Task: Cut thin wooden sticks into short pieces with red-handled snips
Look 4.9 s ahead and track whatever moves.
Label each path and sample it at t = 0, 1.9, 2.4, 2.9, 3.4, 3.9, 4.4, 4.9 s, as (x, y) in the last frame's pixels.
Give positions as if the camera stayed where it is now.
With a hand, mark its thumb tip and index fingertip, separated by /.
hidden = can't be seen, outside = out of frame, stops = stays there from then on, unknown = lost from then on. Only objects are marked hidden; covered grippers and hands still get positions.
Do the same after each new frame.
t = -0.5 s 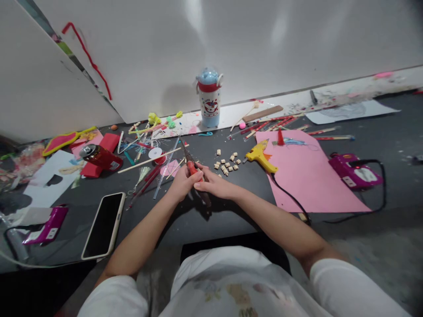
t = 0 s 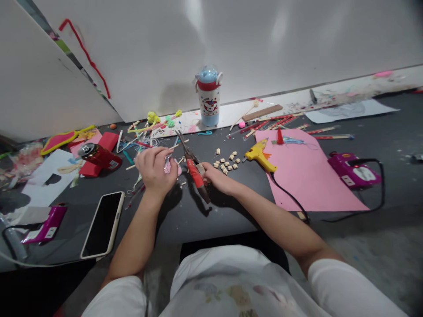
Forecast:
long thin wooden stick: (156, 155) (153, 164) (154, 164) (154, 162) (154, 159) (150, 163) (154, 159) (157, 158)
left hand: (174, 159)/(172, 153) (170, 159)/(173, 151) (169, 159)/(174, 152) (183, 161)/(183, 163) (203, 171)/(201, 163) (205, 176)/(202, 166) (198, 168)/(196, 159) (172, 157)/(173, 150)

